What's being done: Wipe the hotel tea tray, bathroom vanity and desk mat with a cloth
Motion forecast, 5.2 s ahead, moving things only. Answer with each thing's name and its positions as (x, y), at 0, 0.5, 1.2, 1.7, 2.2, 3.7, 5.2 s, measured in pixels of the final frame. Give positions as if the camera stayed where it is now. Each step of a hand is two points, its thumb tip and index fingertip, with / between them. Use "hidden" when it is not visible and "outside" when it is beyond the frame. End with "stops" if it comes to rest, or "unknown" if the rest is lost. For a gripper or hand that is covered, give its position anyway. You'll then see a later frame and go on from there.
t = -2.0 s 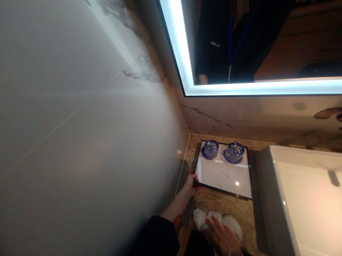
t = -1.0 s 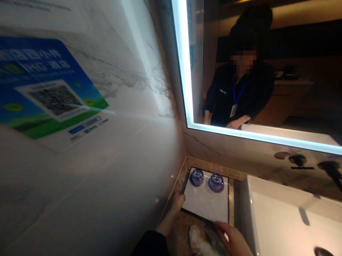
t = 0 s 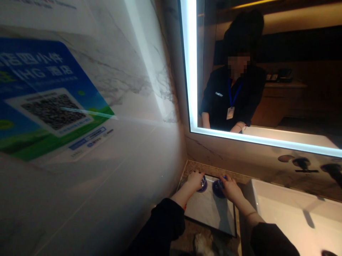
white cleaning cloth: (206, 246) (206, 246) outside (215, 255) (208, 247) (183, 171) (179, 178)
blue-tinted drinking glass: (202, 183) (200, 180) (200, 180) (202, 180) (187, 169) (200, 239) (194, 232)
left hand: (200, 186)/(204, 173) (183, 221)/(183, 211) (191, 197)/(190, 188) (202, 184)/(204, 173) (191, 170)/(184, 165) (197, 247)/(197, 234) (191, 241)/(192, 224)
right hand: (226, 187)/(219, 175) outside/(226, 252) outside outside outside (198, 186)/(195, 186) (196, 191)/(194, 190)

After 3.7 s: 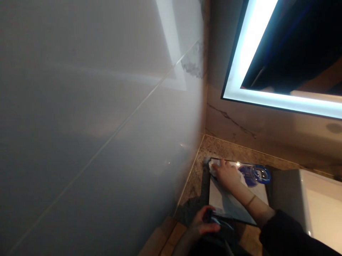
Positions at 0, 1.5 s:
white cleaning cloth: (216, 169) (211, 182)
blue-tinted drinking glass: (220, 221) (214, 215)
left hand: (219, 234)/(215, 213) (213, 228)/(211, 205)

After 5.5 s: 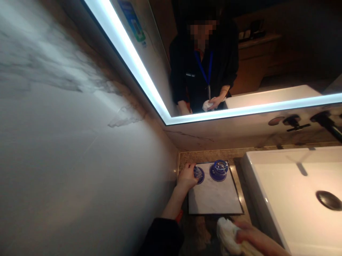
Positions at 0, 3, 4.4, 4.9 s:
white cleaning cloth: (229, 235) (240, 236) outside outside
left hand: (196, 179)/(195, 165) (208, 210)/(210, 211) (222, 245)/outside (219, 234)/(227, 219)
right hand: (241, 240)/(228, 235) (247, 246)/(241, 224) outside/(238, 248) outside/(238, 247)

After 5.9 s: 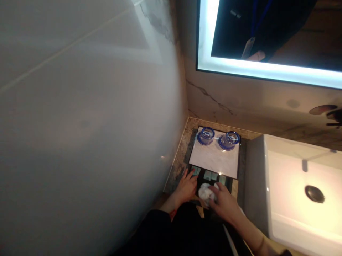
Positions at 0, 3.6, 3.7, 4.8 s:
white cleaning cloth: (208, 193) (234, 234) (233, 236) hidden
left hand: (198, 188)/(199, 183) (212, 194)/(221, 190) (212, 198)/(220, 190) (216, 188)/(214, 174)
right hand: (212, 201)/(209, 188) (242, 242)/(236, 226) (240, 245)/(236, 228) unknown

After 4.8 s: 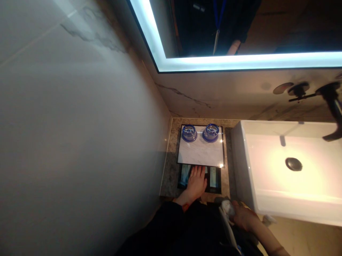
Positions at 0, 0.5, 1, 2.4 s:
left hand: (207, 181)/(205, 169) (212, 191)/(206, 179) (216, 189)/(210, 176) (186, 178)/(187, 172)

